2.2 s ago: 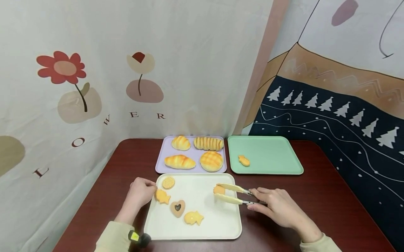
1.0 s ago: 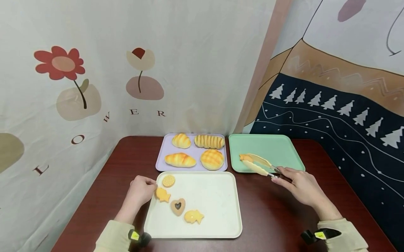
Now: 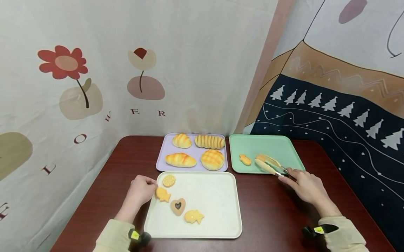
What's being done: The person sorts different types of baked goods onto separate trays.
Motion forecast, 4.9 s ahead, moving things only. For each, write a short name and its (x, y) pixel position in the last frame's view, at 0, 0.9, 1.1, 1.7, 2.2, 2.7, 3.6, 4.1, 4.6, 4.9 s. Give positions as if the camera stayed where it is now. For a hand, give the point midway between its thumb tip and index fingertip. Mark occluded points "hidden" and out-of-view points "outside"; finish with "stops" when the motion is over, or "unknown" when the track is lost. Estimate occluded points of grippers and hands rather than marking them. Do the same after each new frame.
cream-tipped metal tongs: (274, 167) (273, 168) (271, 168) (239, 180) (215, 190) (194, 196) (181, 199) (180, 200) (186, 201) (188, 200)
heart cookie with dark center: (178, 206) (178, 206) (178, 206) (178, 206) (178, 206) (178, 206) (179, 204) (181, 203) (187, 203) (188, 203)
right hand: (276, 174) (277, 176) (274, 176) (242, 185) (219, 195) (198, 201) (185, 206) (187, 208) (192, 209) (193, 207)

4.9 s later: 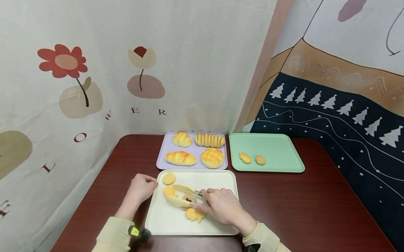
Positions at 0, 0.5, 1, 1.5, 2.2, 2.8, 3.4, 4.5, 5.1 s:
cream-tipped metal tongs: (189, 197) (187, 198) (187, 197) (201, 185) (236, 169) (255, 163) (271, 162) (284, 165) (274, 163)
orange fish-shaped cookie: (170, 193) (170, 193) (170, 191) (184, 178) (220, 160) (241, 154) (258, 152) (273, 156) (272, 158)
right hand: (193, 205) (190, 202) (191, 202) (206, 192) (237, 176) (257, 171) (273, 170) (287, 176) (277, 173)

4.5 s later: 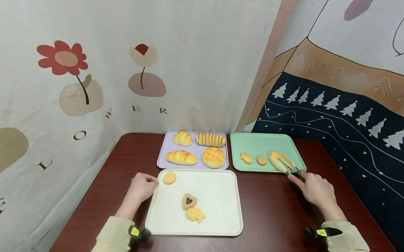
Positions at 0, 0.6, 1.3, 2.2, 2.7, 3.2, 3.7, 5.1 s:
cream-tipped metal tongs: (286, 165) (275, 163) (240, 176) (209, 182) (196, 184) (189, 185) (185, 184) (191, 179)
right hand: (288, 177) (278, 174) (243, 182) (211, 188) (201, 187) (193, 189) (189, 189) (195, 186)

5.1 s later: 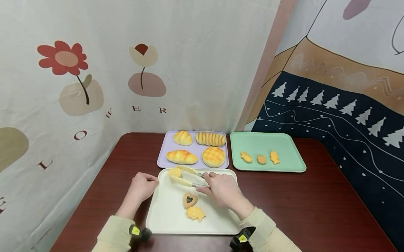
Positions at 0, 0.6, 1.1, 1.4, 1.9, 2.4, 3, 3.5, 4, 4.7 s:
cream-tipped metal tongs: (191, 178) (210, 169) (226, 162) (236, 160) (249, 156) (257, 155) (261, 154) (261, 154) (258, 154) (243, 164)
pale yellow round biscuit: (175, 173) (195, 162) (212, 155) (222, 152) (236, 148) (245, 148) (250, 147) stops
right hand: (196, 185) (214, 177) (230, 174) (239, 169) (252, 162) (260, 169) (262, 163) (263, 164) (260, 164) (245, 173)

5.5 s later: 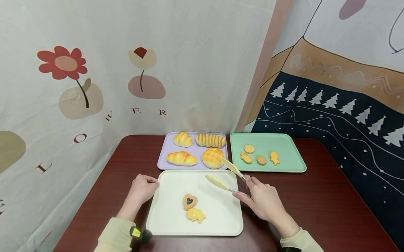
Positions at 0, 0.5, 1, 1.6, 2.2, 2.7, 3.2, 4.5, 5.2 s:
cream-tipped metal tongs: (230, 179) (223, 188) (215, 196) (212, 211) (214, 217) (216, 217) (216, 218) (224, 209) (239, 193)
yellow fish-shaped cookie: (196, 215) (196, 215) (196, 215) (196, 215) (196, 215) (196, 215) (197, 212) (204, 202) (219, 185)
right hand: (233, 185) (228, 193) (220, 201) (217, 214) (220, 223) (222, 224) (223, 226) (230, 216) (244, 201)

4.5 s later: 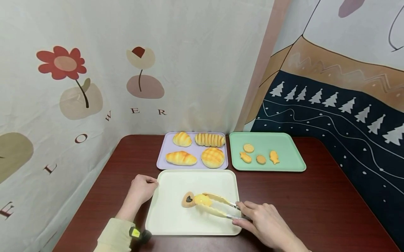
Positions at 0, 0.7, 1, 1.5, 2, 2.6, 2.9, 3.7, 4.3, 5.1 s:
cream-tipped metal tongs: (223, 208) (237, 193) (245, 186) (253, 179) (258, 167) (270, 161) (274, 158) (273, 153) stops
yellow fish-shaped cookie: (203, 201) (219, 184) (227, 177) (234, 169) (243, 160) (256, 152) (260, 150) (261, 147) stops
right hand: (229, 215) (242, 200) (250, 193) (256, 186) (265, 177) (276, 168) (278, 165) (275, 159) (273, 159) (275, 156)

